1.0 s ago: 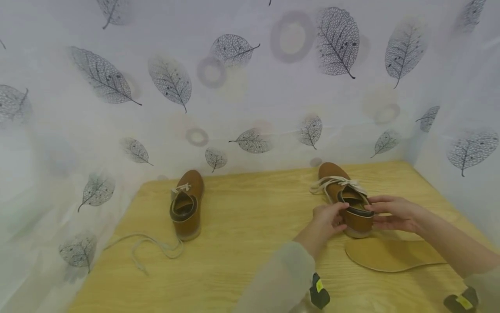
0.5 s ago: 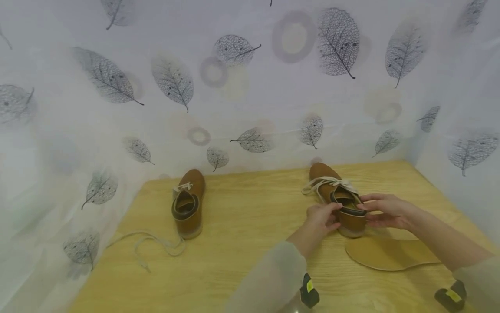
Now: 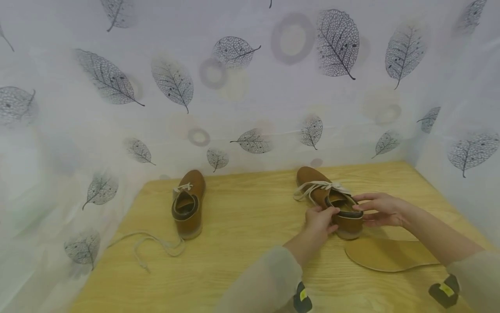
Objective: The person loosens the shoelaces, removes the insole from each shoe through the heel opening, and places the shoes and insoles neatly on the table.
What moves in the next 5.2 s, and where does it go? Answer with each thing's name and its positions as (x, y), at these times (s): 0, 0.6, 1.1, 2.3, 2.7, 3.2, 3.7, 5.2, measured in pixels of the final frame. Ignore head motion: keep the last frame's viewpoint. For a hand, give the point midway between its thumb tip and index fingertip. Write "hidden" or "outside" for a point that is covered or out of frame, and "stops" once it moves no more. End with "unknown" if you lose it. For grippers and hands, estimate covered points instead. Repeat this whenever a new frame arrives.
brown leather shoe: (330, 200) (318, 204) (305, 217) (298, 223) (298, 222) (297, 225) (294, 225) (285, 237)
cream shoelace: (317, 186) (317, 186) (317, 186) (317, 186) (317, 186) (317, 186) (317, 186) (279, 228)
left hand: (332, 209) (325, 217) (321, 230) (303, 234) (290, 214) (294, 209) (292, 217) (272, 229)
right hand: (354, 204) (344, 206) (332, 212) (341, 220) (339, 221) (340, 221) (337, 217) (329, 228)

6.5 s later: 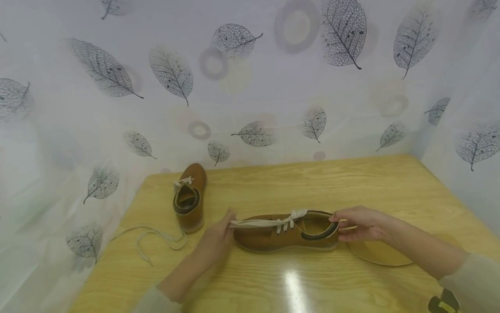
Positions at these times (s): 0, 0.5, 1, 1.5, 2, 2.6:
cream shoelace: (267, 223) (264, 222) (264, 221) (259, 219) (253, 218) (249, 218)
left hand: (233, 219) (231, 236) (228, 226) (209, 220) (194, 215) (181, 214)

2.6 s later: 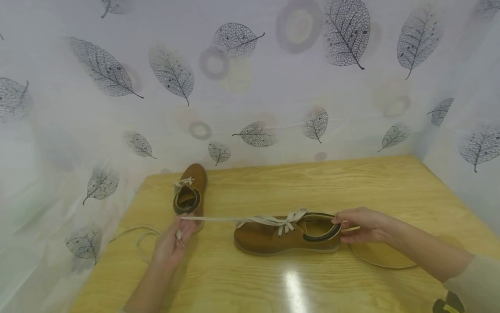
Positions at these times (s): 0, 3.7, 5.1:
cream shoelace: (250, 219) (247, 234) (247, 234)
left hand: (182, 215) (100, 218) (210, 204)

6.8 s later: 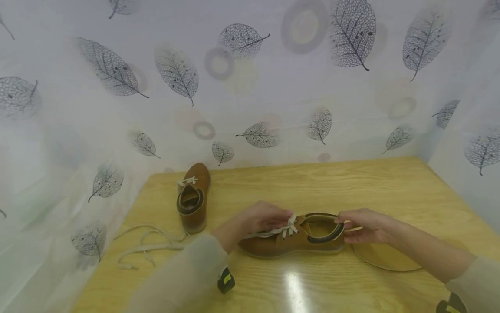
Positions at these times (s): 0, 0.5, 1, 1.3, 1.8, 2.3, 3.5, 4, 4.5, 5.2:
cream shoelace: (270, 233) (280, 229) (281, 217) (276, 211) (264, 207) (249, 205) (230, 216) (230, 222) (234, 225) (242, 230)
left hand: (292, 217) (293, 214) (279, 201) (267, 193) (238, 184) (204, 179) (127, 206) (133, 221) unknown

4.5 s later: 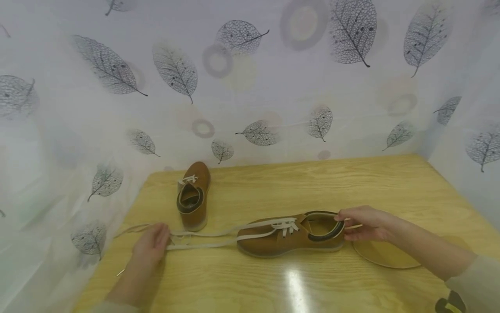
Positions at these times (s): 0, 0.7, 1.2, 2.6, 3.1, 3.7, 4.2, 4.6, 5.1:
cream shoelace: (234, 223) (242, 229) (242, 229) (232, 230) stops

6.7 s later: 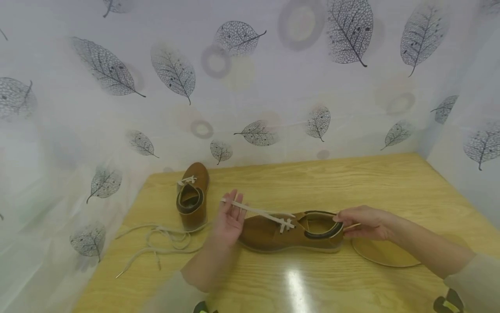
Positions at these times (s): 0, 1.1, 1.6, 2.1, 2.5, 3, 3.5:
cream shoelace: (255, 211) (231, 219) (227, 224) (236, 242) stops
left hand: (228, 195) (145, 203) (113, 211) (98, 228) (104, 207) (173, 187) (240, 197)

